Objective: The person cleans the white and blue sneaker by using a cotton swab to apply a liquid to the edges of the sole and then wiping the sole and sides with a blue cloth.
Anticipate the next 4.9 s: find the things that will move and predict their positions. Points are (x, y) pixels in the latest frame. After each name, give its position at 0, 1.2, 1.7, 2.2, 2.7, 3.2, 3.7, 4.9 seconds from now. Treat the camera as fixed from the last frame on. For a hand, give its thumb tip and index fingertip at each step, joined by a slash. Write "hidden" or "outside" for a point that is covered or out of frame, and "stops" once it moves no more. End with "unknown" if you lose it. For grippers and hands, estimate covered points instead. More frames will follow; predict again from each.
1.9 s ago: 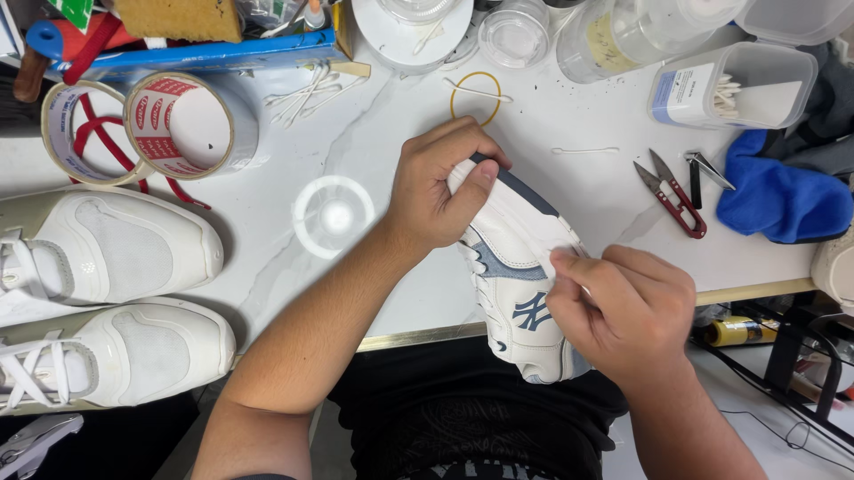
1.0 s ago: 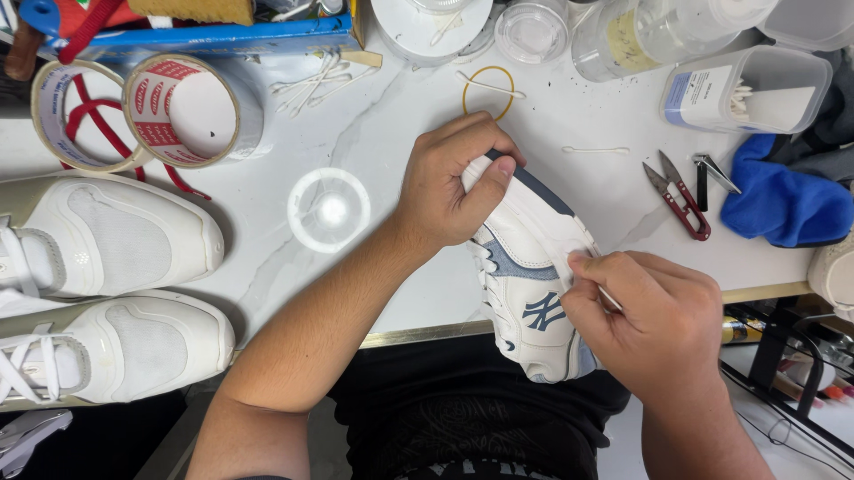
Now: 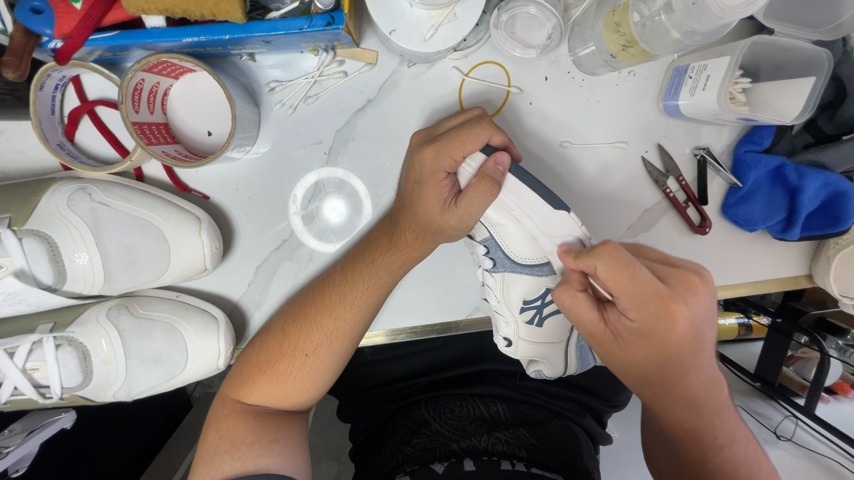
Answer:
white cotton swab: (596, 287) (586, 276) (593, 281) (597, 282) (590, 272) (602, 282) (593, 267) (606, 279)
right hand: (570, 259)/(578, 257) (565, 252)/(566, 246) (572, 266)/(576, 260) (576, 258)/(580, 257) (569, 251)/(576, 251) (579, 257)/(585, 254) (569, 251)/(579, 249) (590, 263)/(600, 265)

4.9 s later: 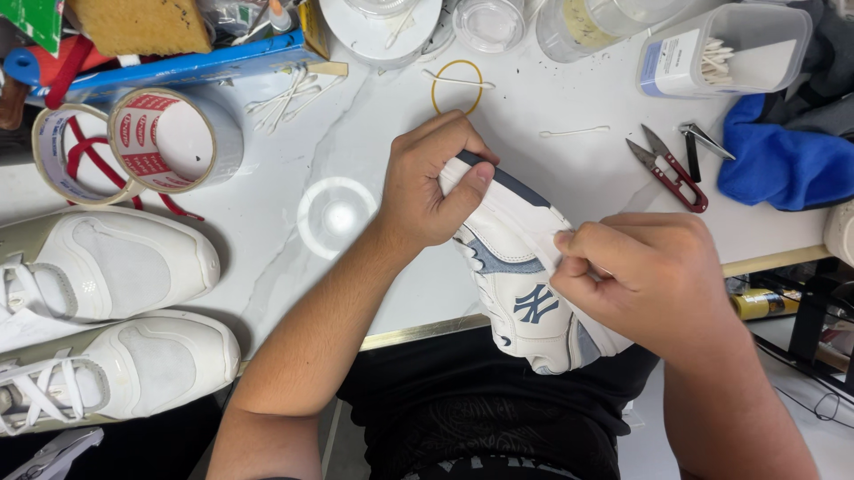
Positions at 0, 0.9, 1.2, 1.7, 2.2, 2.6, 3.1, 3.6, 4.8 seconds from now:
white cotton swab: (592, 271) (571, 275) (572, 281) (583, 268) (586, 279) (588, 282) (575, 268) hidden (579, 234)
right hand: (576, 256)/(584, 257) (554, 255)/(556, 246) (555, 260)/(557, 251) (558, 258)/(563, 249) (561, 259)/(566, 255) (564, 257)/(570, 257) (555, 252)/(559, 251) (553, 264)/(559, 254) (558, 249)/(572, 233)

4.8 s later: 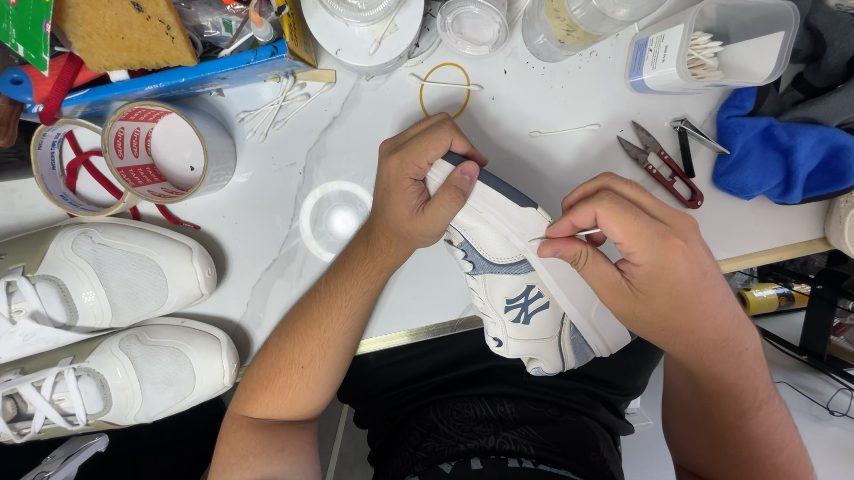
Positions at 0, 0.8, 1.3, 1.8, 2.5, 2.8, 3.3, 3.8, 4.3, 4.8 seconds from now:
right hand: (545, 250)/(559, 234) (536, 253)/(556, 245) (524, 249)/(551, 243) (523, 251)/(561, 244) (528, 266)/(562, 257) (526, 258)/(564, 250) (528, 264)/(561, 252) (530, 259)/(547, 228) (534, 259)/(558, 251) (512, 241)/(537, 236)

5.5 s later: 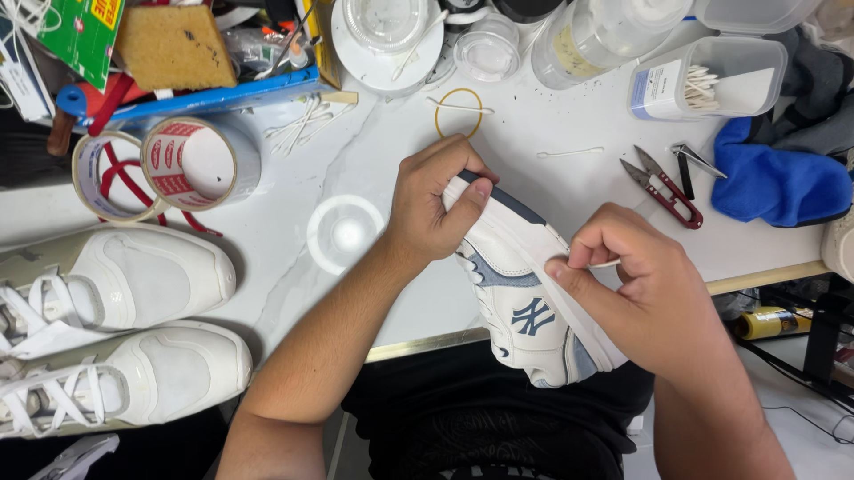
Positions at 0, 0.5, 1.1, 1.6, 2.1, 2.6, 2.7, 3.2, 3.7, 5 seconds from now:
white and blue sneaker: (531, 279) (532, 279) (530, 282) (534, 282) (501, 290) (466, 295) (462, 294) (465, 294) (470, 294) (482, 288)
white cotton swab: (598, 265) (582, 247) (622, 256) (624, 254) (595, 183) (556, 176) stops
white cotton swab: (568, 152) (568, 152) (568, 152) (568, 152) (568, 152) (568, 152) (553, 172) (555, 155) (567, 262) (560, 254)
left hand: (483, 184)/(479, 183) (484, 184)/(479, 183) (489, 185)/(484, 182) (485, 187)/(486, 184) (471, 192)/(480, 189) (458, 200)/(476, 198) (457, 200)/(476, 198) (470, 201)/(480, 199) (474, 179)/(481, 194) (470, 172)/(479, 183)
right hand: (548, 265)/(575, 267) (536, 260)/(564, 258) (616, 255)/(635, 239) (613, 254)/(633, 245) (593, 192)/(613, 188) (561, 178)/(568, 165) (557, 179)/(564, 175) (565, 170)/(565, 161) (579, 249)/(565, 246) (525, 264)/(547, 265)

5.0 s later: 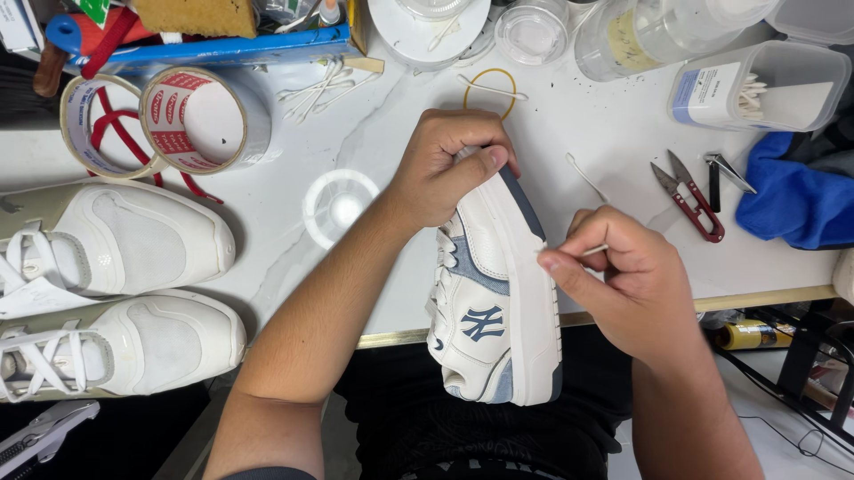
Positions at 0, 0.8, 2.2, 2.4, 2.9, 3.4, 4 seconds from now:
white cotton swab: (576, 253) (583, 261) (625, 175) stops
blue and gray cloth: (798, 199) (798, 199) outside outside (799, 305) (607, 296) (598, 288)
right hand: (546, 263)/(571, 267) (554, 258)/(582, 267) outside outside (784, 328)/(808, 314) (568, 324)/(568, 291) (547, 303)/(543, 266)

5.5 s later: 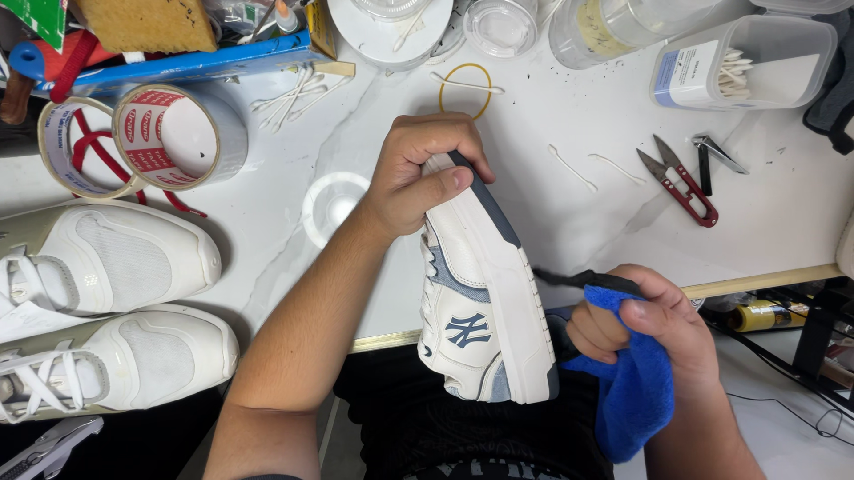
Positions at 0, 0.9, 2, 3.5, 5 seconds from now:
blue and gray cloth: (630, 360) (622, 307) (735, 387) (659, 286) (659, 274)
left hand: (466, 181)/(477, 178) (606, 337)/(565, 262) (617, 405)/(647, 381) outside outside
right hand: (633, 306)/(609, 312) (596, 317)/(617, 279) (768, 357)/(753, 302) (667, 243)/(666, 192) (663, 229)/(663, 192)

